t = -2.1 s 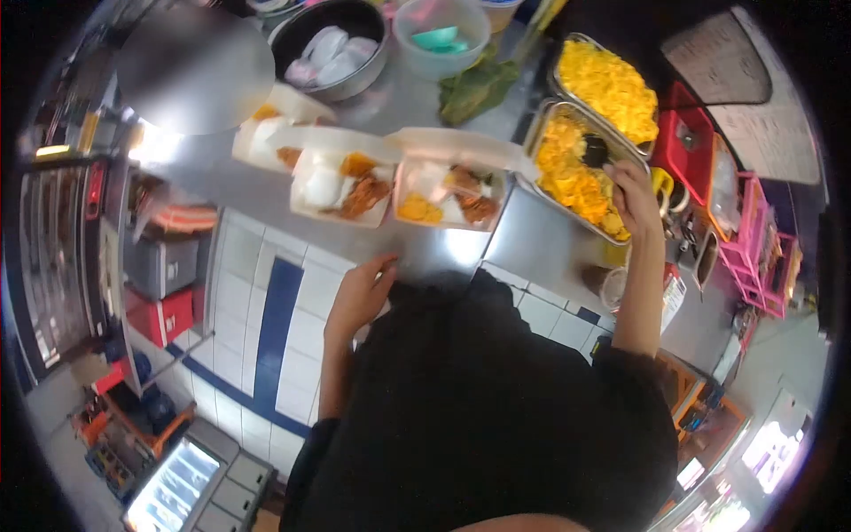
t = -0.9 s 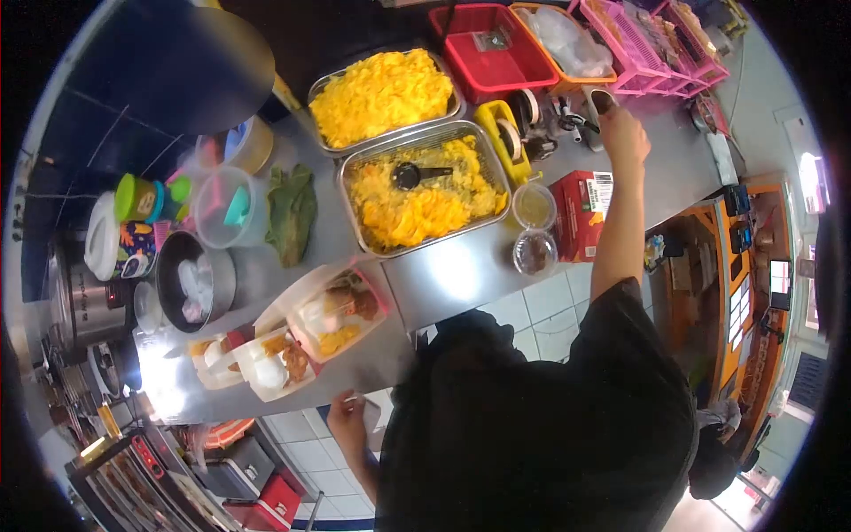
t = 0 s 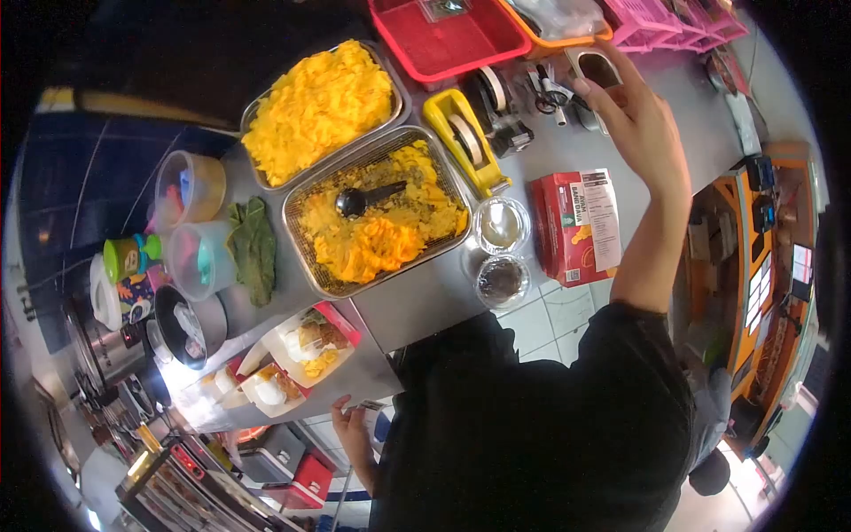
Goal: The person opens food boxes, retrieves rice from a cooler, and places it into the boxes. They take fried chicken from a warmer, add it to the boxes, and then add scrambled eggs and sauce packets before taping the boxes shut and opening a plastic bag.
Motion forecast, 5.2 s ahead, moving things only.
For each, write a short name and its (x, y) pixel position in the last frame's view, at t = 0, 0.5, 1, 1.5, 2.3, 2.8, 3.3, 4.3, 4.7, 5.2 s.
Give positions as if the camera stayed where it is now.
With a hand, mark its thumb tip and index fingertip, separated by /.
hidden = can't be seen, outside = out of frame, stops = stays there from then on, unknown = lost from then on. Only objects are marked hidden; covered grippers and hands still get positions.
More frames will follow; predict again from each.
white paper receipt: (378, 423) (376, 414) (384, 405) (388, 397) (396, 417) (401, 429) (408, 461) (413, 445) (366, 407) (355, 385)
thin dark pen: (367, 406) (369, 389) (383, 379) (389, 380) hidden hidden (404, 449) (408, 428) (393, 418) (373, 403)
left hand: (360, 409)/(349, 396) (362, 393)/(354, 378) (376, 380)/(370, 363) (381, 384)/(379, 367) (388, 382)/(386, 369) (395, 418)/(395, 409) (400, 450)/(400, 445) (403, 431)/(403, 425) (355, 411)/(351, 400) (344, 376)/(336, 379)
right hand: (581, 86)/(594, 71) (654, 187)/(653, 119) (621, 121)/(622, 113) (582, 137)/(581, 136) (596, 219)/(584, 216) (598, 448)/(588, 425) (436, 336)/(444, 308) (442, 252)/(454, 234) (453, 294)/(460, 285) (394, 393)/(392, 378)

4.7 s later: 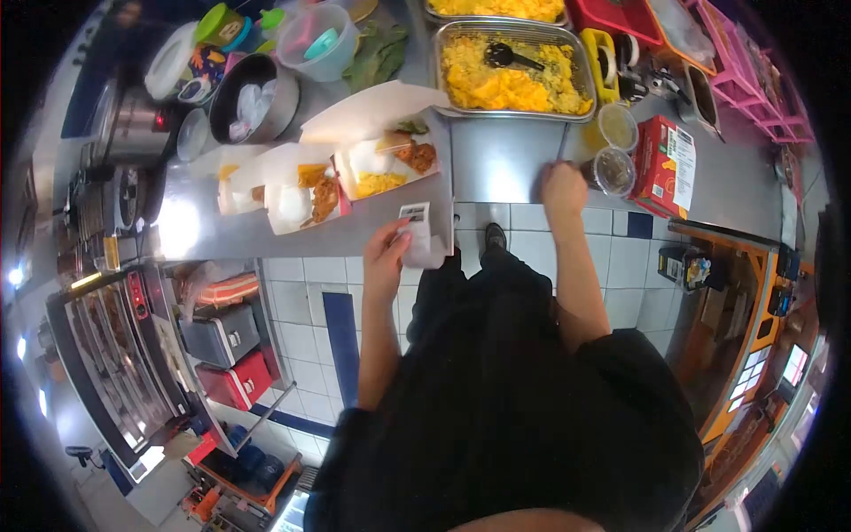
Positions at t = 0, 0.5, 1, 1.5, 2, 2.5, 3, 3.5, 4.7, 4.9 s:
white paper receipt: (419, 235) (408, 218) (406, 226) (417, 217) (426, 210) (427, 210) (429, 209) hidden (432, 206) (432, 206)
thin dark pen: (426, 278) (414, 250) (402, 222) (366, 239) (371, 247) (378, 245) (383, 242) (382, 237) (391, 228) (390, 232)
left hand: (405, 234)/(406, 220) (402, 204)/(390, 205) (396, 216)/(401, 219) (369, 237)/(375, 231) (379, 243)/(376, 243) (387, 241)/(383, 240) (393, 240)/(391, 238) (393, 232)/(390, 231) (397, 226)/(396, 225) (400, 225)/(399, 223)
right hand: (549, 171)/(556, 169) (454, 237)/(457, 222) (408, 236)/(408, 213) (414, 238)/(435, 194) (413, 239)/(429, 202) (411, 248)/(436, 199) (411, 248)/(437, 199) unknown

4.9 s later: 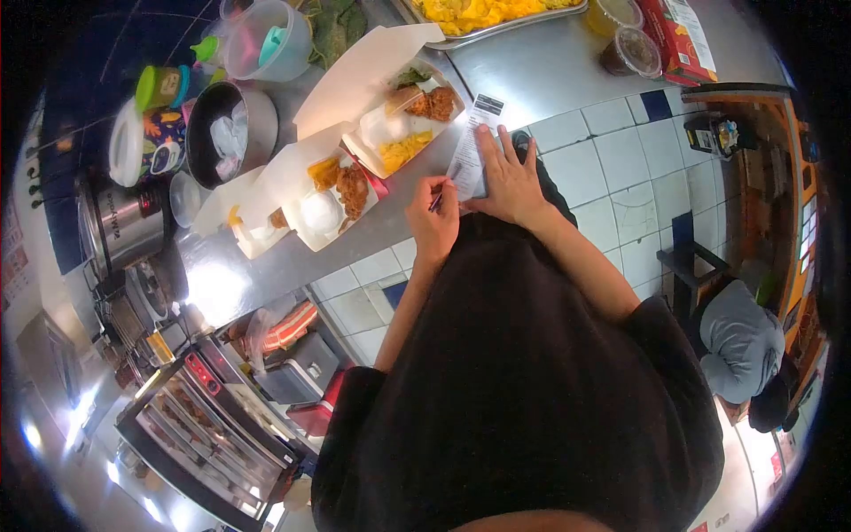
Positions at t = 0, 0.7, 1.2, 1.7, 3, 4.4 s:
white paper receipt: (474, 149) (475, 150) (472, 151) (469, 152) (472, 149) (455, 178)
thin dark pen: (441, 194) (441, 179) (449, 176) (437, 178) (446, 175) (432, 169)
left hand: (449, 182)/(446, 180) (449, 175)/(445, 172) (457, 170)/(455, 169) (444, 172)/(442, 168) (461, 159)/(458, 158) (450, 193)/(443, 178)

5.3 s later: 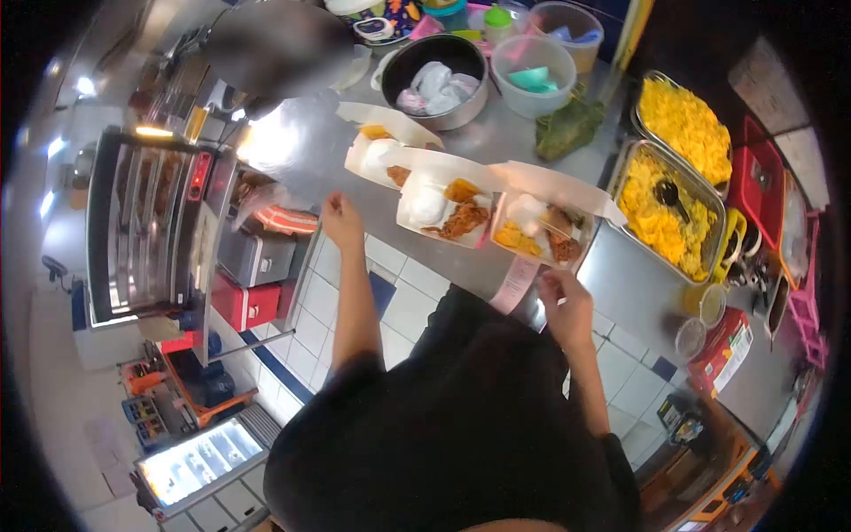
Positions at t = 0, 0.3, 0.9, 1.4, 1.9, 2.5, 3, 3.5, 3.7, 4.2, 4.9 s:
small white and red food box: (382, 153) (383, 154) (312, 160) (320, 166) (332, 167) (326, 170) (338, 150) stops
white and red food box with rice and chicken: (447, 206) (447, 206) (447, 206) (447, 206) (447, 206) (447, 206) (440, 201) (410, 201) (417, 212) stops
left hand: (343, 196)/(336, 194) (353, 150)/(352, 151) (289, 147)/(291, 133) (287, 163)/(292, 156) (294, 158)/(306, 159) (302, 173)/(306, 142) (303, 168)/(319, 136) (375, 168)/(385, 139) (376, 183)/(388, 166) (370, 189)/(380, 180) (386, 191)/(387, 191)
right hand: (544, 284)/(548, 277) (429, 266)/(432, 255) (327, 148)/(329, 116) (331, 165)/(338, 146) (335, 154)/(354, 158) (327, 186)/(314, 156) (363, 198)/(370, 187) (404, 205)/(418, 193) (427, 230)/(436, 195) (425, 237)/(439, 216) (436, 223)/(453, 228)

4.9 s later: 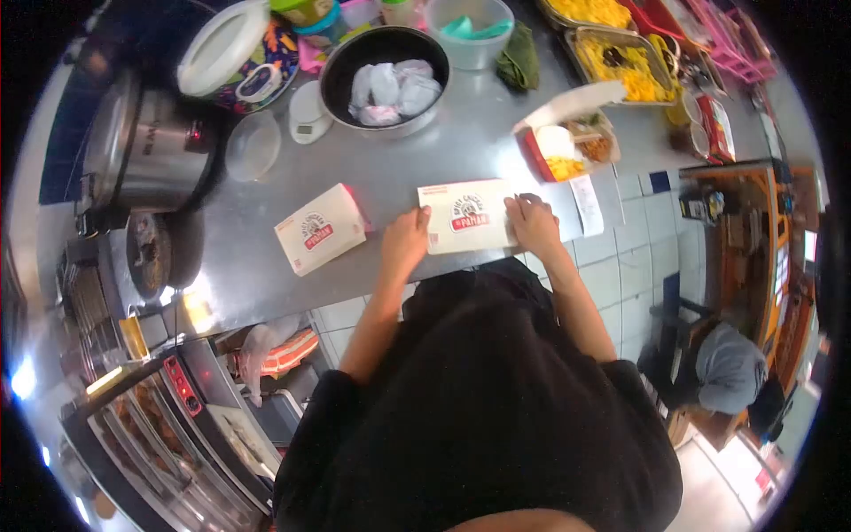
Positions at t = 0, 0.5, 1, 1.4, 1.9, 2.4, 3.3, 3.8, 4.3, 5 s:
white and red food box with chicken and egg: (570, 144) (570, 144) (581, 150) (575, 149) (574, 157) stops
black tape dispenser: hidden hidden (677, 59) (677, 59) (677, 59) (677, 59) (677, 59) (677, 59) (683, 60) (549, 81)
left hand: (431, 219)/(425, 221) (437, 250)/(452, 186) (551, 149)/(530, 116) (565, 162)/(552, 141) (560, 166)/(548, 153) (562, 147)/(550, 153) (596, 174)/(596, 136) (658, 115)/(646, 115) (645, 168)/(634, 165) (551, 169)/(545, 165)
right hand: (510, 205)/(517, 200) (501, 242)/(470, 197) (624, 135)/(609, 109) (616, 160)/(613, 126) (626, 165)/(610, 145) (607, 139)/(605, 147) (608, 181)/(593, 148) (705, 74)/(708, 72) (689, 67)/(699, 52) (599, 91)/(591, 64)

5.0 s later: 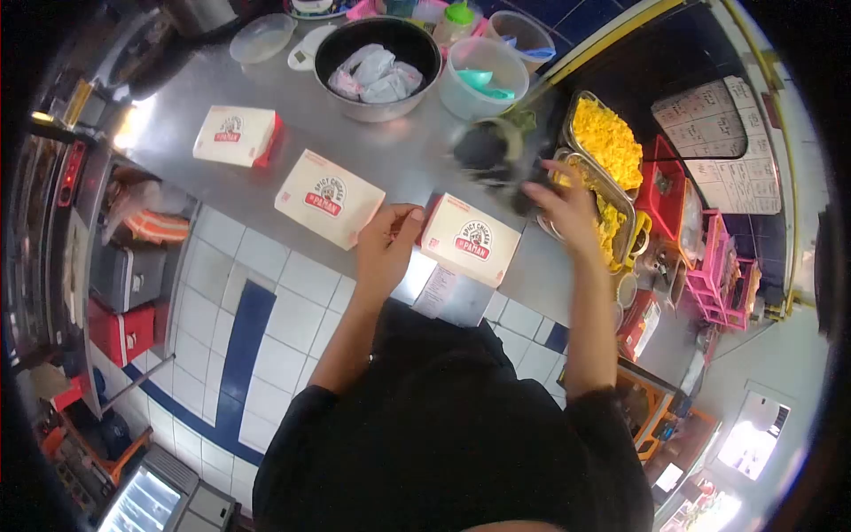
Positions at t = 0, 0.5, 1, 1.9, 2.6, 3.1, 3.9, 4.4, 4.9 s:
white and red food box with chicken and egg: (469, 241) (469, 241) (463, 234) (463, 232) (460, 230) (460, 230) (458, 230) (483, 234) (487, 253)
white paper receipt: (435, 291) (435, 291) (435, 291) (435, 291) (435, 291) (435, 291) (435, 291) (437, 270) (416, 265)
black tape dispenser: (492, 154) (433, 142) (440, 142) (429, 147) (454, 152) stops
left hand: (416, 215)/(418, 211) (418, 174)/(414, 168) (439, 149)/(436, 154) (434, 157)/(436, 161) (436, 178)/(433, 186) (420, 183)/(405, 188) (457, 260)/(444, 267) (445, 280)/(424, 269) (427, 275)/(413, 268)
right hand: (527, 191)/(545, 170) (432, 205)/(468, 162) (474, 272)/(474, 235) (478, 270)/(484, 236) (478, 272)/(480, 236) (476, 275)/(478, 237) (478, 271)/(479, 234) (489, 275)/(502, 237) (511, 286)/(517, 260)

